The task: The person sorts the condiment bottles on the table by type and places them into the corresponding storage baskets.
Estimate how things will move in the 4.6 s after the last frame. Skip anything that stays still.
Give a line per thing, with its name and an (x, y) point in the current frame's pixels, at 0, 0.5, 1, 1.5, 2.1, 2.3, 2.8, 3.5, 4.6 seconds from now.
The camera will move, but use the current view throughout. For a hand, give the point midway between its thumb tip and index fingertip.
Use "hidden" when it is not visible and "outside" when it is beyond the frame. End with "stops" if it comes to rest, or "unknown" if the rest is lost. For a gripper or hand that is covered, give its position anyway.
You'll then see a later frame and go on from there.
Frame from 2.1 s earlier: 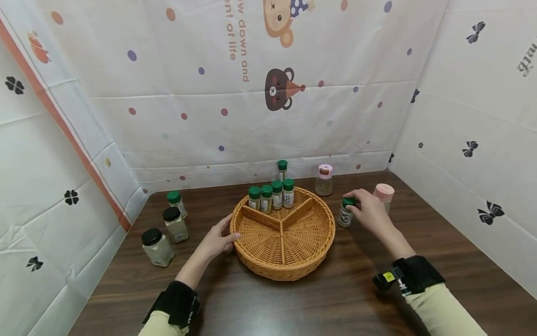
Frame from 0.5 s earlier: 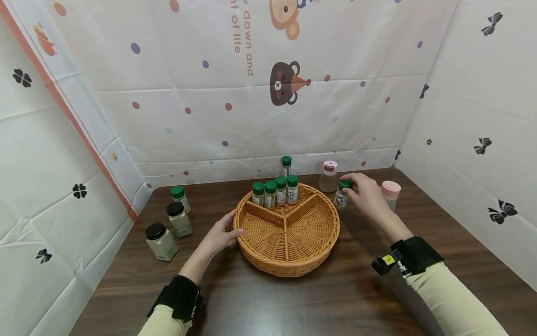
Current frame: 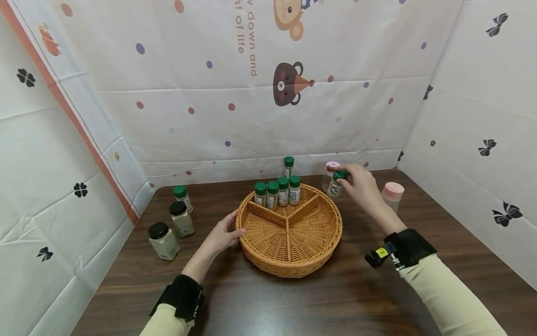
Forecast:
green-capped spice bottle: (336, 185) (318, 183) (307, 186) (307, 192) stops
glass shaker with peach-pink lid: (390, 198) (390, 198) (390, 198) (390, 198) (390, 198) (390, 198) (390, 198) (387, 203) (381, 210)
right hand: (341, 175) (321, 173) (309, 177) (309, 187) (317, 190) (326, 191) (358, 188) (395, 188) (388, 198)

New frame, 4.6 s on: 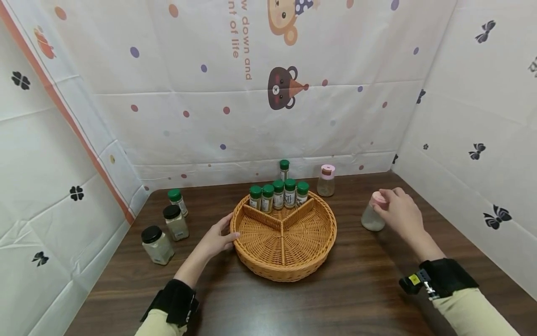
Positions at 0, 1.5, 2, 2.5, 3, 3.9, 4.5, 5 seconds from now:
glass shaker with peach-pink lid: (374, 213) (367, 227) (365, 228) (365, 228) (356, 222) (317, 199) (283, 203) (260, 209)
right hand: (382, 200) (370, 213) (368, 215) (368, 214) (360, 207) (318, 185) (280, 189) (255, 195)

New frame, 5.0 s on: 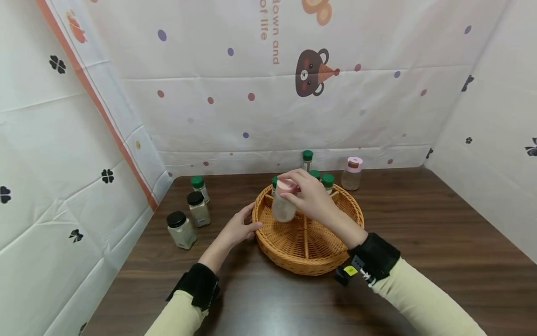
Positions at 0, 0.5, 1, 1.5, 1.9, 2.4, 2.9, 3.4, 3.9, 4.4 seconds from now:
glass shaker with peach-pink lid: (284, 202) (270, 207) stops
right hand: (280, 187) (265, 194) (264, 196) (265, 197) (265, 196) (287, 165) (315, 149) (312, 149) (308, 154) (311, 163)

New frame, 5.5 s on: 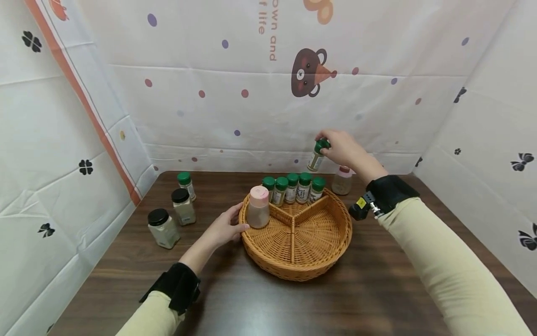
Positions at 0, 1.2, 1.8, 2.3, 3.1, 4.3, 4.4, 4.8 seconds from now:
green-capped spice bottle: (318, 156) (286, 199) (287, 193) (281, 197) (277, 197) (285, 200) stops
right hand: (322, 145) (284, 188) (286, 183) (275, 189) (281, 190) (298, 189) (303, 186) (333, 174)

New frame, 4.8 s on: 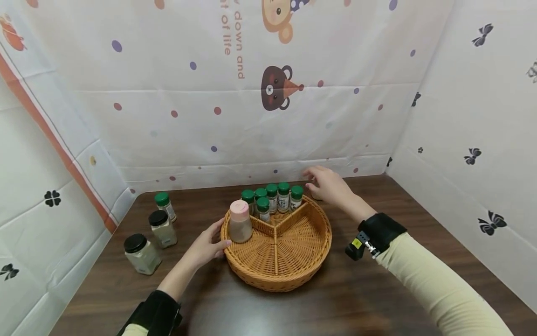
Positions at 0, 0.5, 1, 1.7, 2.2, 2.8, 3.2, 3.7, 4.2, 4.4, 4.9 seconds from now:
glass shaker with lilac-pink lid: (319, 184) (321, 185) (320, 185) (323, 192) (325, 196) (328, 197) (331, 190) (316, 189) (277, 210) (265, 219) (246, 237)
right hand: (307, 181) (325, 177) (325, 178) (321, 183) (323, 183) (329, 182) (336, 178) (319, 178) (278, 199) (266, 208) (243, 227)

